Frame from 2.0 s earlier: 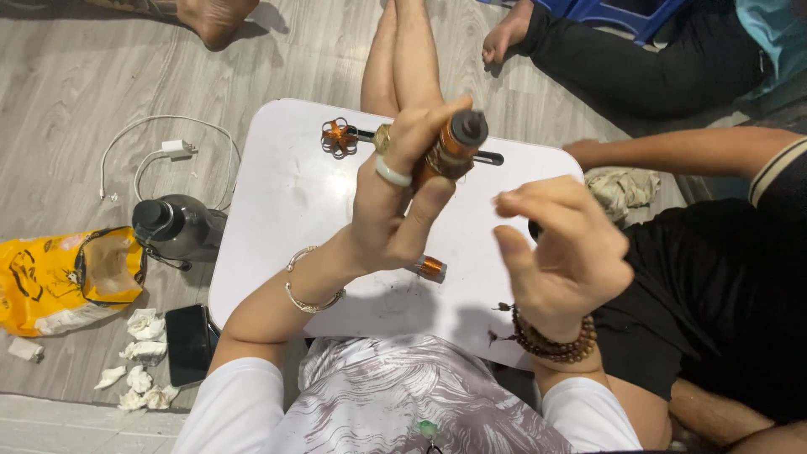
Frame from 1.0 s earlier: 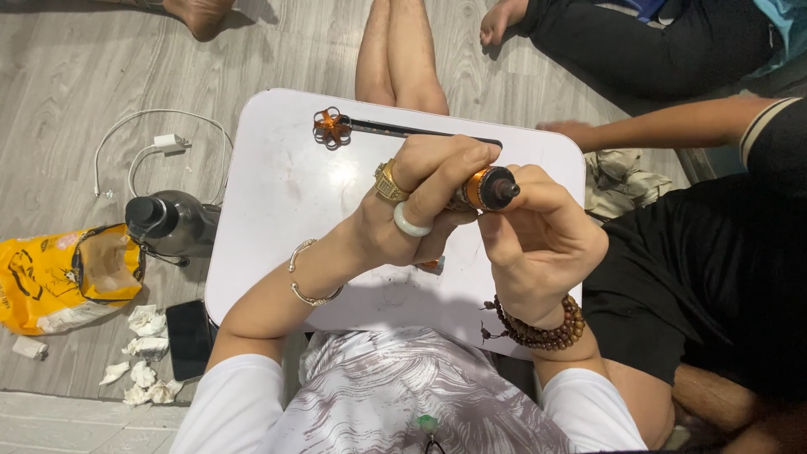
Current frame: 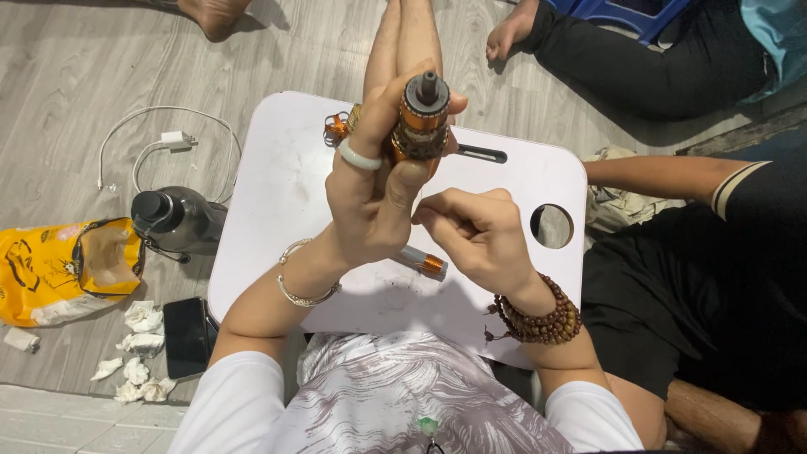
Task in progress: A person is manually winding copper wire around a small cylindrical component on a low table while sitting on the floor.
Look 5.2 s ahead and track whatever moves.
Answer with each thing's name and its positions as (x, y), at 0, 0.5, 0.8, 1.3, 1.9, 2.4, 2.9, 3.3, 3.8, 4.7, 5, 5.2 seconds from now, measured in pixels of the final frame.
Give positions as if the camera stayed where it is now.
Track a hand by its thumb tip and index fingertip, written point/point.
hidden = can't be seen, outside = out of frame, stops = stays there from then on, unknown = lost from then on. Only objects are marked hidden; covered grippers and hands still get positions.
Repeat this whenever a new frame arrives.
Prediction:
orange and black cylindrical winding tool: (420, 131) (413, 111) (403, 114) (486, 145) (483, 145) (487, 146) (428, 113) (420, 80) (420, 75) (419, 79) stops
thin wire: hidden hidden hidden hidden (446, 245) (447, 250) (436, 181) hidden hidden hidden hidden hidden
left hand: (424, 163)/(415, 84) (413, 141)/(404, 58) (414, 143)/(400, 62) (494, 181)/(494, 101) (462, 157)/(486, 97) (477, 163)/(494, 99) (429, 139)/(429, 63) (406, 92)/(405, 19) (405, 78)/(414, 17) (402, 86)/(439, 40) (402, 87)/(436, 46) (412, 97)/(433, 37)
right hand: (427, 222)/(419, 229) (411, 229)/(399, 235) (449, 217)/(412, 178) (474, 190)/(487, 113) (465, 187)/(482, 123) (464, 186)/(477, 130) (443, 209)/(430, 201) (420, 204)/(409, 198) (415, 197)/(407, 190) (417, 200)/(407, 195) (411, 201)/(404, 195) (419, 197)/(409, 192)

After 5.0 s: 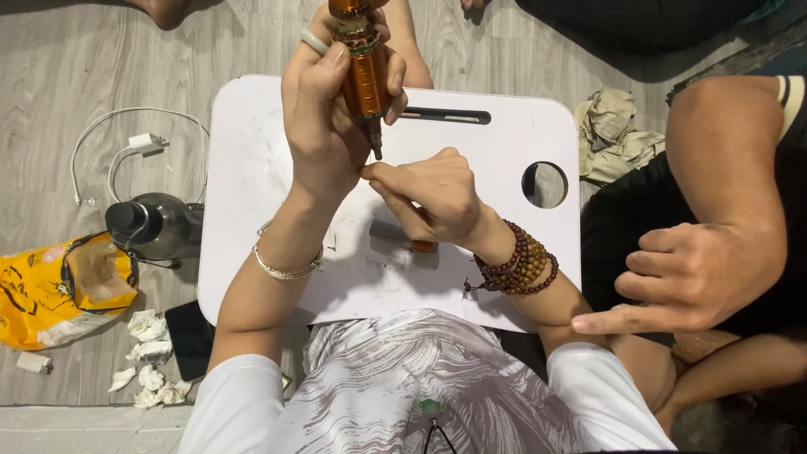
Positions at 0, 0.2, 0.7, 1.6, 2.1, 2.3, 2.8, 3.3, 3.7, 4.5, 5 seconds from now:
orange and black cylindrical winding tool: (361, 50) (359, 52) (387, 93) (426, 108) (424, 110) (426, 112) (453, 90) (455, 86) (461, 62) (414, 59) (391, 69)
left hand: (340, 57)/(371, 4) (351, 66)/outside (405, 129)/(389, 39) (412, 132)/(441, 47) (413, 135)/(436, 49) (426, 142)/(427, 46) (451, 131)/(436, 43) (435, 111)/(451, 50) (441, 94)/(453, 48) (377, 61)/outside (404, 88)/(425, 17)
right hand: (377, 182)/(368, 176) (386, 175)/(374, 172) (398, 175)/(391, 180) (424, 174)/(448, 136) (439, 171)/(445, 145) (433, 178)/(442, 137) (435, 162)/(480, 88) (428, 152)/(479, 86) (441, 138)/(482, 70) (450, 149)/(443, 153) (433, 173)/(425, 178)

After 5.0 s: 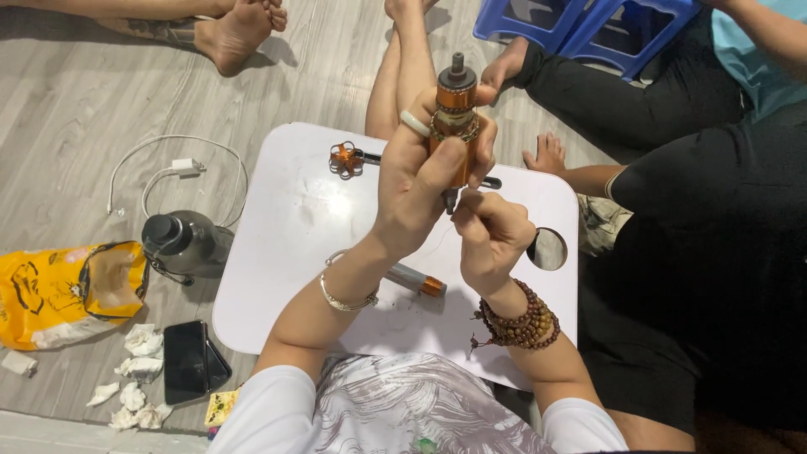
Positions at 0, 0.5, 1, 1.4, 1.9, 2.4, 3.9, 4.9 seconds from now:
orange and black cylindrical winding tool: (454, 129) (451, 139) (427, 155) (422, 162) (420, 151) (421, 150) (505, 202) (549, 181)
left hand: (463, 144)/(486, 95) (470, 169)/(485, 112) (445, 180)/(469, 143) (434, 187)/(460, 154) (406, 141)/(448, 142) (426, 148)/(450, 142) (547, 213)/(536, 135) (540, 207)/(541, 169)
right hand: (464, 217)/(456, 220) (452, 226)/(441, 217) (445, 223)/(438, 220) (440, 218)/(436, 241) (428, 237)/(426, 252) (432, 234)/(434, 249) (490, 228)/(509, 175) (549, 202)/(550, 160)

